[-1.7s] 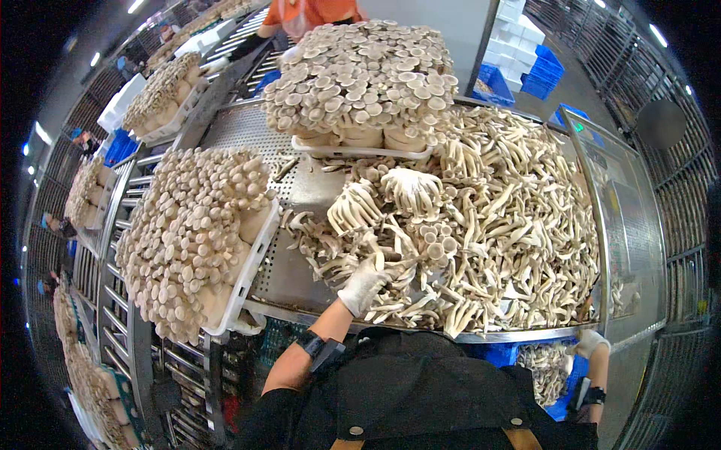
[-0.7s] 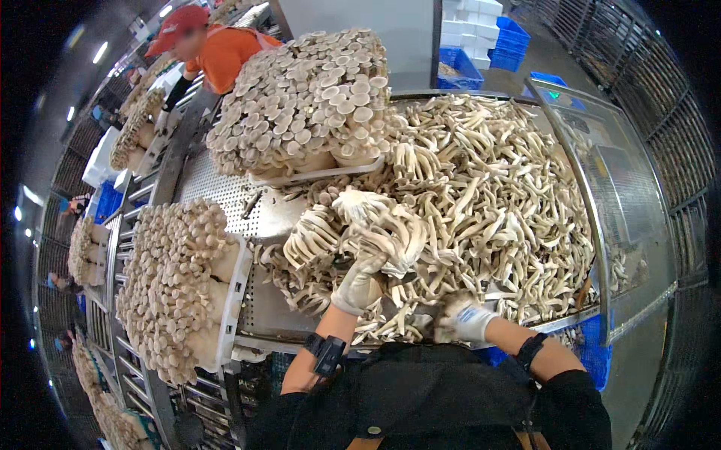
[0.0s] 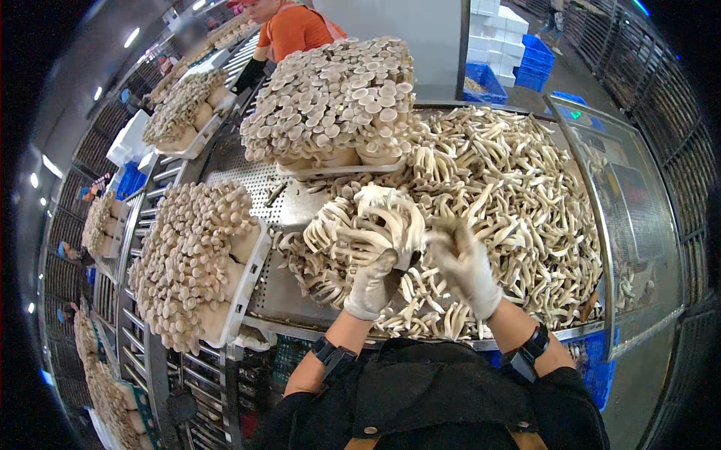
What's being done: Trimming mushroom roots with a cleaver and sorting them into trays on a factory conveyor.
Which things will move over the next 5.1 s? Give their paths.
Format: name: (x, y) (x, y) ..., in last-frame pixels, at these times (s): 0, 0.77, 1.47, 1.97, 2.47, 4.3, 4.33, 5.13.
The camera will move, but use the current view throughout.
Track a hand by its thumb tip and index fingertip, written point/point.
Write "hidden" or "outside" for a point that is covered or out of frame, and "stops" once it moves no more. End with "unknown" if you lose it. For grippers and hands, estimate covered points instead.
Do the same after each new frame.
long-stemmed mushroom cluster: (383, 228) (406, 239) (397, 229) hidden hidden hidden hidden hidden
left hand: (388, 254)/(398, 237) (374, 261)/(408, 227) (412, 259)/(417, 243) (290, 322)/(298, 310) (211, 440)/(213, 434) (212, 346)/(224, 351) (218, 352)/(230, 356) (395, 414)/(399, 410)
right hand: (430, 250)/(432, 230) (453, 260)/(455, 224) (493, 268)/(497, 264) (509, 337)/(509, 319) (244, 337)/(245, 328) (385, 351)/(393, 340) (383, 369)/(392, 358) unknown

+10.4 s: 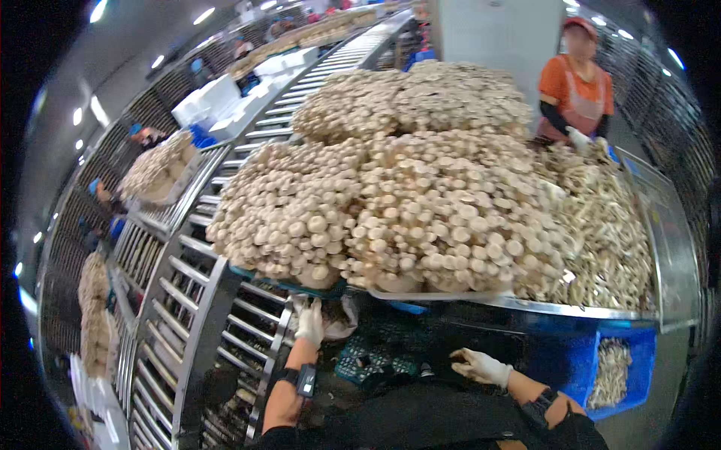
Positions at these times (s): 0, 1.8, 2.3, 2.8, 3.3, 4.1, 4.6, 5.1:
long-stemmed mushroom cluster: hidden (543, 232) (582, 211) (584, 185) (584, 189) (589, 194) (581, 190) (584, 191)
left hand: (318, 310)/(316, 301) (543, 245)/(550, 246) (583, 232)/(580, 222) (586, 190)/(585, 190) (588, 200)/(586, 196) (588, 200)/(587, 198) (585, 194)/(584, 191) (589, 194)/(585, 192)
right hand: (455, 368)/(450, 356) (558, 235)/(555, 226) (593, 228)/(599, 215) (599, 237)/(598, 223) (603, 234)/(600, 224) (601, 214)/(602, 207) (602, 218)/(598, 211) (595, 216)/(593, 204)

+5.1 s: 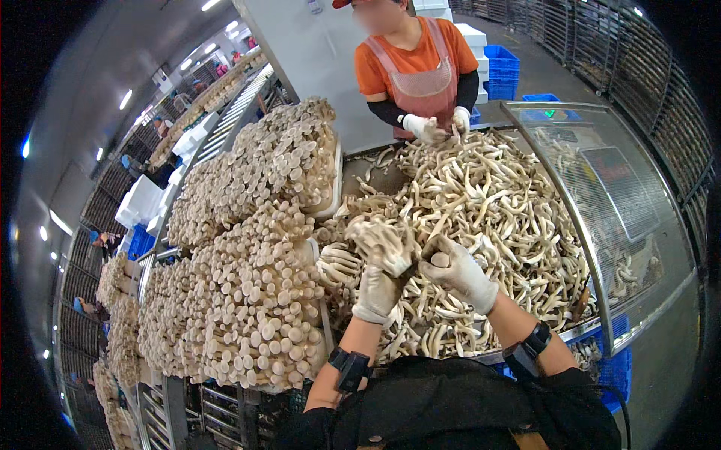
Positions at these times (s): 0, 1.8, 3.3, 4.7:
long-stemmed mushroom cluster: (384, 245) (418, 279) hidden hidden
long-stemmed mushroom cluster: hidden (373, 296) (362, 313) (388, 273)
left hand: (384, 252)/(398, 238) (424, 289)/(428, 274) (388, 348)/(387, 336) (381, 295)/(402, 281)
right hand: (421, 269)/(423, 247) (449, 267)/(448, 255) (391, 313)/(380, 290) (442, 278)/(438, 256)

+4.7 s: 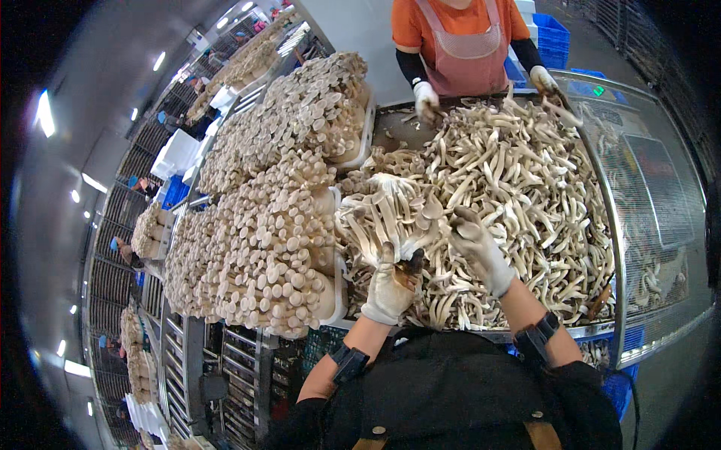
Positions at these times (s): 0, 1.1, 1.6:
long-stemmed mushroom cluster: (392, 228) (391, 234) (414, 238)
left hand: (386, 250)/(410, 238) (395, 250)/(410, 240) (414, 266)/(409, 239)
right hand: (450, 241)/(451, 217) (428, 271)/(431, 244) (428, 252)/(429, 223)

